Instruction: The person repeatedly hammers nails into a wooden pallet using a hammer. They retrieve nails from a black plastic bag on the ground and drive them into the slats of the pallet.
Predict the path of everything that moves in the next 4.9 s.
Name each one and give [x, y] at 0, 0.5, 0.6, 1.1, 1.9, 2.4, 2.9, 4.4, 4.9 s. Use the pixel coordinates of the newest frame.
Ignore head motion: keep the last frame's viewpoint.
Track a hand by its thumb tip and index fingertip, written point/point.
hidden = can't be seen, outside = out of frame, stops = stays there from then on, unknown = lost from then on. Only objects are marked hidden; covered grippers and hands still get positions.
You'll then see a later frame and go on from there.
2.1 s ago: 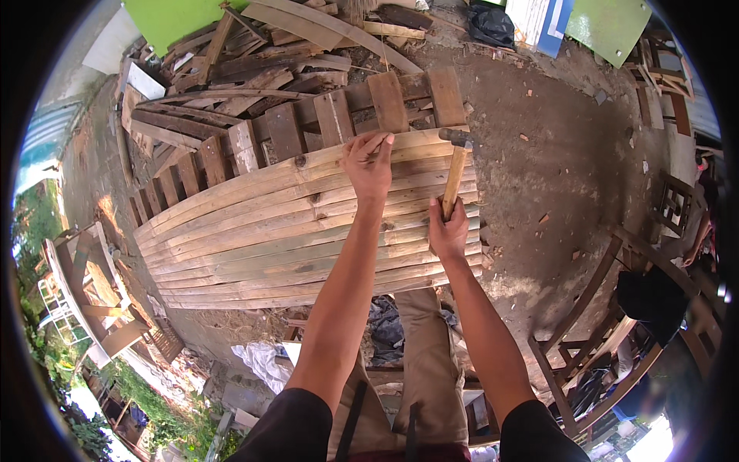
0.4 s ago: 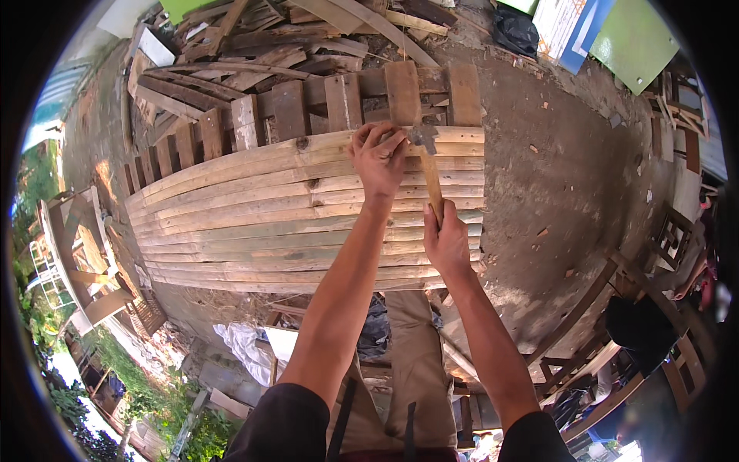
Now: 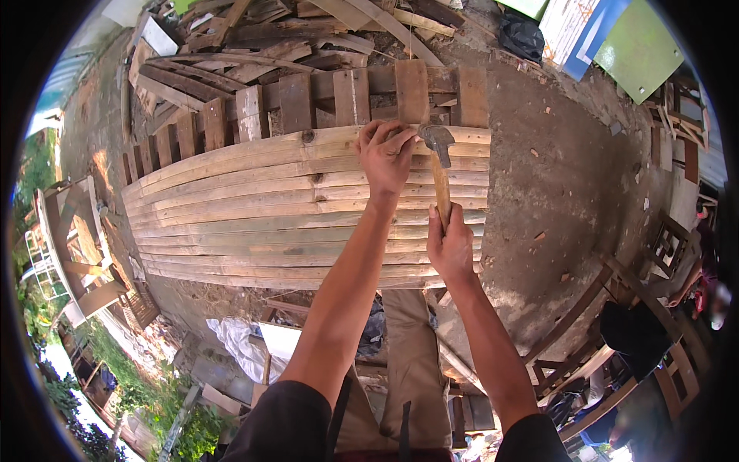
wooden-handled claw hammer: [441, 181] [442, 180] [440, 179] [465, 187] [468, 225] [423, 203] [377, 246] hidden hidden
left hand: [411, 140]/[413, 131] [394, 172]/[378, 142] [393, 172]/[377, 141] [393, 175]/[377, 143] [394, 178]/[378, 145] [338, 178]/[340, 163] [322, 273]/[328, 267] [364, 296]/[372, 296] [364, 289]/[374, 289]
right hand: [430, 213]/[441, 212] [430, 207]/[439, 208] [432, 209]/[441, 213] [441, 220]/[442, 228] [433, 213]/[437, 222] [410, 234]/[422, 239] [351, 278]/[372, 274] [367, 303]/[368, 302] [364, 298]/[365, 299]

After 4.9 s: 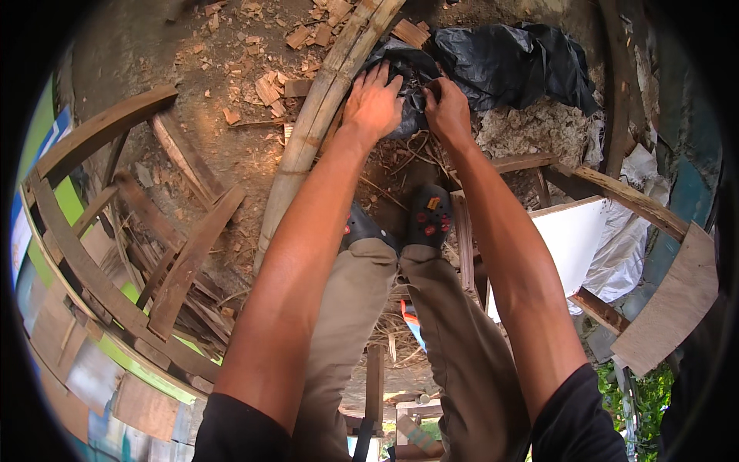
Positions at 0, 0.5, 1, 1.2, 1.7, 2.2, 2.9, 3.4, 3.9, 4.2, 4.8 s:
wooden-handled claw hammer: hidden [91, 312] [91, 312] [91, 312] [91, 312] [91, 312] [89, 294] [91, 272] [83, 316] [116, 351] [126, 351]
small metal nail: hidden [428, 107] [384, 145] [288, 236] [200, 403] [182, 426] hidden hidden hidden [140, 359] [147, 364]
left hand: [400, 99]/[398, 74] [417, 102]/[420, 98] [365, 151]/[374, 137] [265, 262]/[275, 235] [200, 399]/[205, 391] [181, 421]/[181, 423] [160, 376]/[166, 369] [142, 347]/[144, 345] [137, 359]/[139, 352] [141, 361]/[140, 355] [151, 374]/[146, 368]
right hand: [427, 89]/[432, 86] [432, 105]/[441, 102] [386, 153]/[396, 136] [302, 256]/[302, 232] [200, 421]/[193, 405] [177, 433]/[176, 422] [112, 305]/[81, 287] [103, 279]/[89, 259] [107, 333]/[102, 312] [135, 365]/[140, 353] [145, 363]/[149, 355]

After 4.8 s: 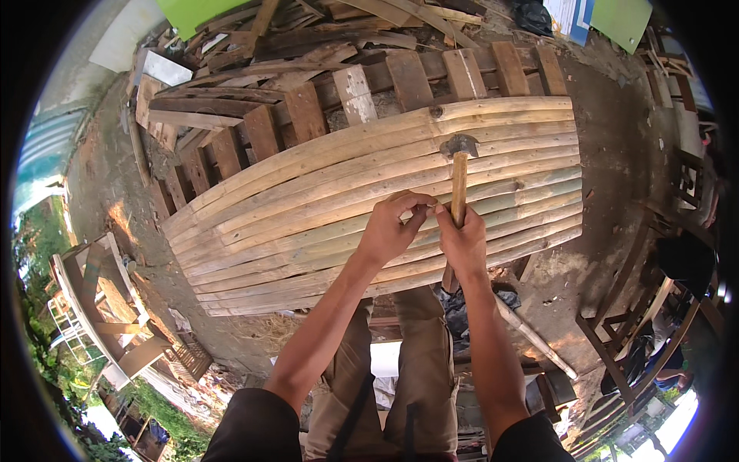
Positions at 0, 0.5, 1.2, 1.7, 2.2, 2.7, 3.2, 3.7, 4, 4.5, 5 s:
wooden-handled claw hammer: [458, 191] [457, 191] [461, 202] [471, 202] [466, 202] [465, 201] [464, 202] [464, 201] [465, 182] [441, 143] [439, 145]
small metal nail: [434, 206] [432, 204] [421, 118] [418, 127] [406, 114] [410, 109] [415, 108] [416, 107] [417, 113] [419, 116] [423, 118]
left hand: [428, 211]/[431, 200] [427, 211]/[430, 202] [418, 120]/[417, 115] [416, 129]/[412, 124] [406, 115]/[398, 117] [407, 112]/[405, 108] [414, 109]/[412, 105] [415, 111]/[412, 105] [413, 117]/[412, 109] [414, 120]/[414, 112] [415, 120]/[415, 114]
right hand: [438, 207]/[440, 216] [437, 204]/[439, 218] [438, 213]/[442, 223] [449, 211]/[451, 220] [443, 212]/[446, 221] [443, 213]/[447, 221] [441, 213]/[445, 222] [442, 211]/[446, 227] [452, 196]/[452, 211] [434, 164]/[440, 170] [431, 169]/[441, 169]

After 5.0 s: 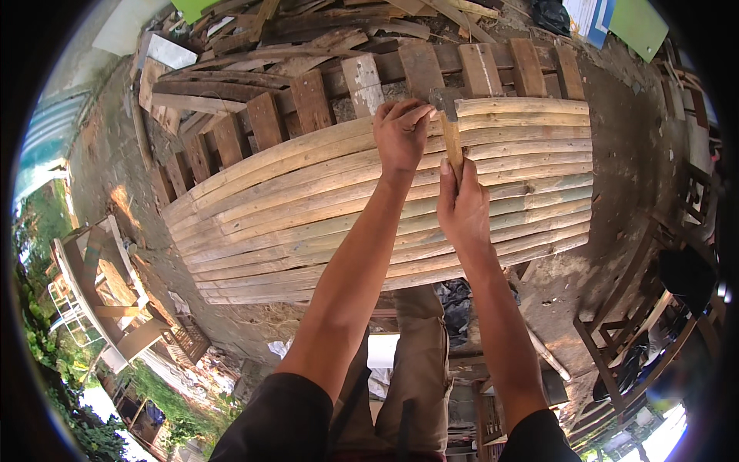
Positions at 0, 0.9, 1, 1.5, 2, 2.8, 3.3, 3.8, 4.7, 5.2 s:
wooden-handled claw hammer: [451, 143] [455, 146] [454, 146] [461, 146] [468, 142] [456, 144] [453, 149] [469, 140] [458, 315] [427, 346]
left hand: [427, 114]/[428, 108] [434, 132]/[436, 114] [434, 133]/[436, 116] [435, 131]/[435, 110] [434, 130]/[434, 110] [428, 146]/[408, 111] [428, 150]/[408, 113] [426, 147]/[413, 113] [427, 129]/[430, 122] [420, 310]/[417, 303]
right hand: [442, 168]/[452, 167] [451, 166]/[458, 168] [450, 167]/[456, 170] [453, 164]/[457, 175] [455, 163]/[463, 171] [454, 165]/[463, 170] [450, 169]/[459, 172] [461, 162]/[468, 175] [445, 321]/[432, 325] [428, 340]/[416, 344]

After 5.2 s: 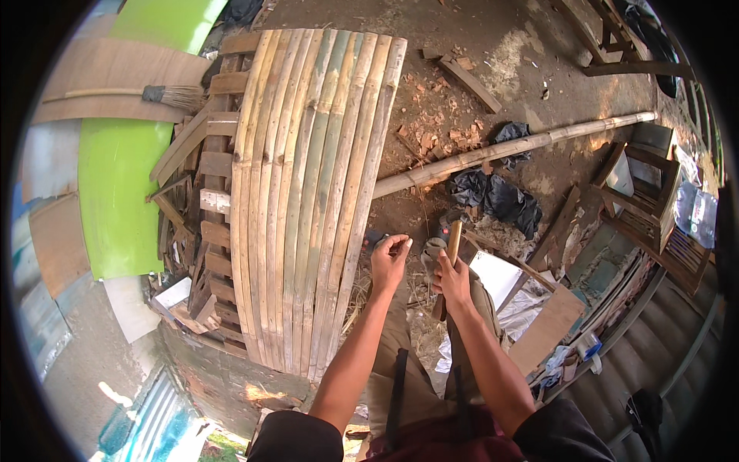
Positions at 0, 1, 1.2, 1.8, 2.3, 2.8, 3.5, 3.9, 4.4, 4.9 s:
wooden-handled claw hammer: [451, 254] [485, 193] [481, 189] [476, 191] [485, 193] [486, 193] [481, 188] stops
left hand: [409, 240]/[406, 237] [465, 190]/[466, 184] [463, 188]/[464, 182] [463, 183]/[467, 177] [464, 185]/[468, 176] [469, 185]/[470, 178] [461, 179]/[466, 176] stops
right hand: [442, 250]/[442, 263] [476, 197]/[475, 201] [472, 192]/[474, 192] [467, 198]/[474, 194] [476, 194]/[479, 194] [477, 195]/[480, 195] [472, 189]/[475, 187] stops

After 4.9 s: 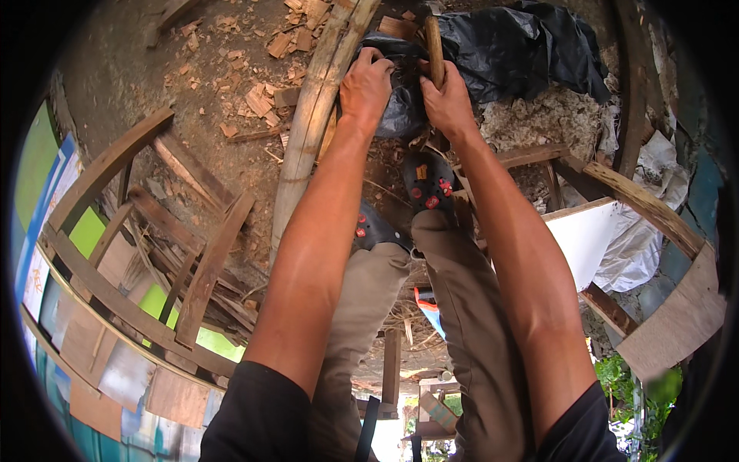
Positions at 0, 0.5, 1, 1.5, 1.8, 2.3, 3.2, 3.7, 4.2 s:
wooden-handled claw hammer: [435, 58] [470, 97] [341, 355] [216, 435] [222, 423] [244, 397] [268, 386] stops
small metal nail: hidden [400, 122] [335, 359] [254, 440] [254, 430] [279, 409] [292, 396] stops
left hand: [392, 69]/[394, 64] [392, 117]/[388, 122] [326, 365]/[346, 357] [254, 443]/[257, 439] [255, 432]/[258, 428] [284, 417]/[287, 408] [291, 397]/[293, 395] stops
right hand: [424, 77]/[430, 63] [448, 121]/[450, 114] [332, 379]/[345, 352] [245, 445]/[246, 434] [248, 436]/[247, 424] [263, 409]/[258, 401] [274, 386]/[260, 385] stops

